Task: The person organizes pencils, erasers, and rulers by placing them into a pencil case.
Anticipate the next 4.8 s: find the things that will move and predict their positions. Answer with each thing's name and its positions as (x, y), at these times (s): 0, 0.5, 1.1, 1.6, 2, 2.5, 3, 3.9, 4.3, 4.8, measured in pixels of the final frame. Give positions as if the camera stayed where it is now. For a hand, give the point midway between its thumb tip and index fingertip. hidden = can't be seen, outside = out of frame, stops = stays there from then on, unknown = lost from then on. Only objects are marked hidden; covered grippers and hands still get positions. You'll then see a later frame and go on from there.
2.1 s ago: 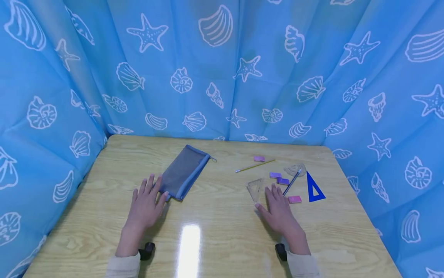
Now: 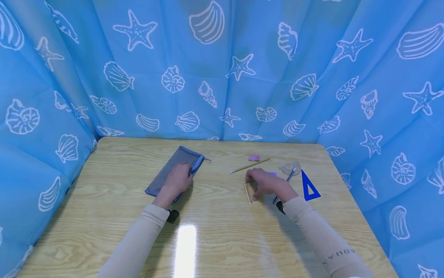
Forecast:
blue mesh pencil case: (176, 167) (176, 167) (186, 174) (184, 175) (182, 175) (181, 175) (181, 175) (185, 174) (186, 172) (185, 169)
clear triangle ruler: (249, 191) (251, 193) (248, 195) (247, 195) (246, 196) (245, 196) (244, 197) (238, 192) (233, 192) (234, 193)
left hand: (196, 169) (193, 169) (191, 163) (188, 162) (186, 165) (187, 165) (186, 165) (187, 161) (186, 159) (185, 157)
right hand: (252, 188) (253, 190) (255, 193) (255, 194) (254, 194) (254, 194) (253, 194) (241, 187) (235, 185) (236, 186)

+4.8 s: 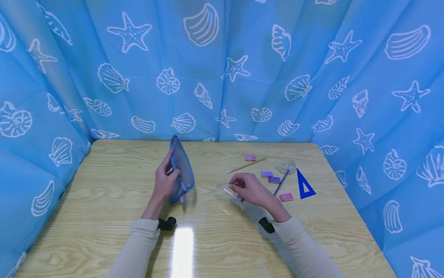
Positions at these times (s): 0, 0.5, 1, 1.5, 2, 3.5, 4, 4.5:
blue mesh pencil case: (182, 170) (179, 167) (180, 166) (180, 165) (187, 169) (193, 170) stops
clear triangle ruler: (230, 193) (229, 193) (229, 193) (228, 193) (223, 176) (204, 159) (202, 161) (199, 161)
left hand: (181, 158) (177, 158) (177, 158) (179, 155) (187, 159) (190, 159) stops
right hand: (233, 186) (232, 186) (232, 186) (230, 186) (227, 170) (206, 146) (204, 148) (204, 149)

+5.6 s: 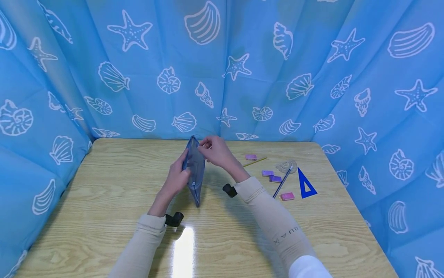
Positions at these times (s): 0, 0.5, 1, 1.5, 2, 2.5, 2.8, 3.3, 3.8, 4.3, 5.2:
blue mesh pencil case: (196, 170) (196, 170) (196, 170) (196, 171) (195, 171) (194, 171) (194, 171) (193, 171) (185, 171) (188, 175) (192, 176)
right hand: (203, 147) (206, 147) (215, 158) (233, 162) (246, 161) (252, 155) (251, 154) (252, 157) (253, 158) (252, 158) (247, 155)

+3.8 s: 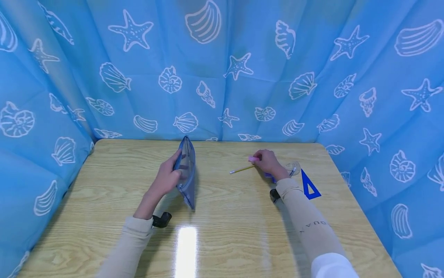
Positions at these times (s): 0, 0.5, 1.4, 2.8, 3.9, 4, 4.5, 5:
blue mesh pencil case: (187, 171) (190, 176) (193, 177) stops
pink eraser: (253, 159) (252, 158) (247, 156) (224, 164) (209, 165) (208, 165) (200, 167) (196, 170)
left hand: (186, 159) (188, 164) (192, 166) stops
right hand: (255, 159) (254, 158) (249, 155) (227, 163) (213, 164) (211, 164) (206, 166) (202, 169)

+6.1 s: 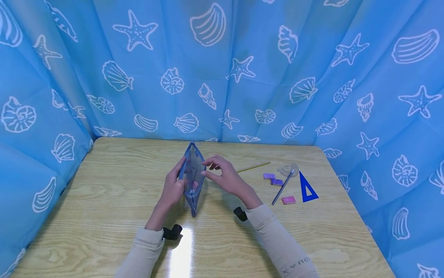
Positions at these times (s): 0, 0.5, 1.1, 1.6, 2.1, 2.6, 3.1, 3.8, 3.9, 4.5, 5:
right hand: (208, 167) (217, 170) (237, 173) (254, 168) (251, 167) (250, 168) (246, 165) stops

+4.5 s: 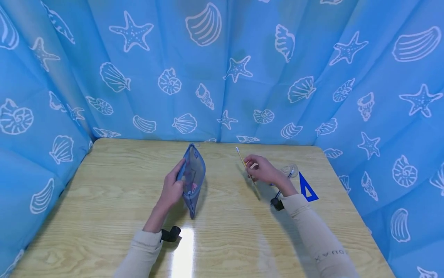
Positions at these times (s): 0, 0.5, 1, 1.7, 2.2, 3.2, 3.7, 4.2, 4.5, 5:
yellow pencil: (246, 170) (244, 173) (238, 173) (230, 170) (222, 162) (208, 149) (197, 157) (192, 163) (191, 164) (188, 164)
right hand: (248, 165) (245, 165) (240, 164) (232, 159) (225, 152) (213, 142) (204, 149) (199, 157) (197, 159) (195, 159)

